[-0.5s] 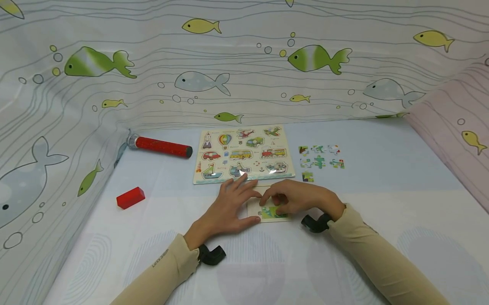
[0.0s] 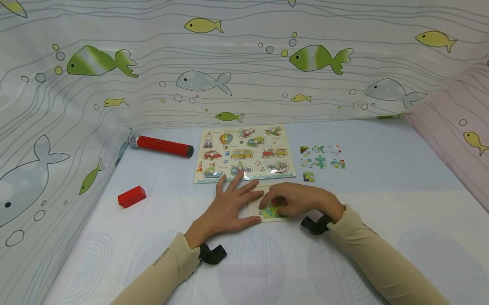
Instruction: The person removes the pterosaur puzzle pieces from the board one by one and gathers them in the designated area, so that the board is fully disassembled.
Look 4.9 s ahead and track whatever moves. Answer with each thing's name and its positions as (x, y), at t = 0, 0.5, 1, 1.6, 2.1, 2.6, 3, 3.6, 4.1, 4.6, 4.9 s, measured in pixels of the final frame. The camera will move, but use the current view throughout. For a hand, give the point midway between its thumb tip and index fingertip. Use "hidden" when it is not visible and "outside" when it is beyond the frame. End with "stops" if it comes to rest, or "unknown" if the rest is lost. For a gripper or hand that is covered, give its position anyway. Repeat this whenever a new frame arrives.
green and blue jigsaw edge piece: (269, 212) (269, 211) (269, 211) (269, 211) (269, 211) (283, 195) (303, 181) (322, 177) stops
right hand: (265, 212) (265, 211) (264, 210) (264, 210) (264, 207) (279, 190) (299, 179) (319, 175) (320, 174) (319, 180) (318, 178)

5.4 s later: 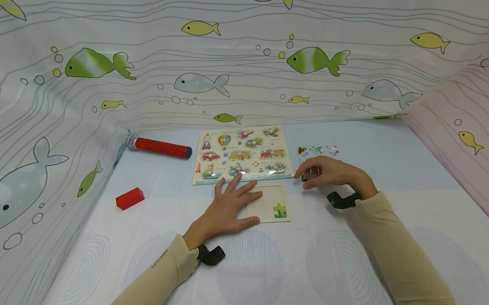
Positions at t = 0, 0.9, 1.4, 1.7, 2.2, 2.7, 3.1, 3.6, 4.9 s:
green jigsaw corner piece: (280, 211) (280, 211) (280, 211) (280, 210) (280, 210) (279, 209) (285, 198) (305, 179) (339, 175)
right hand: (297, 185) (276, 211) (276, 214) (274, 215) (274, 215) (274, 210) (281, 200) (302, 182) (335, 175)

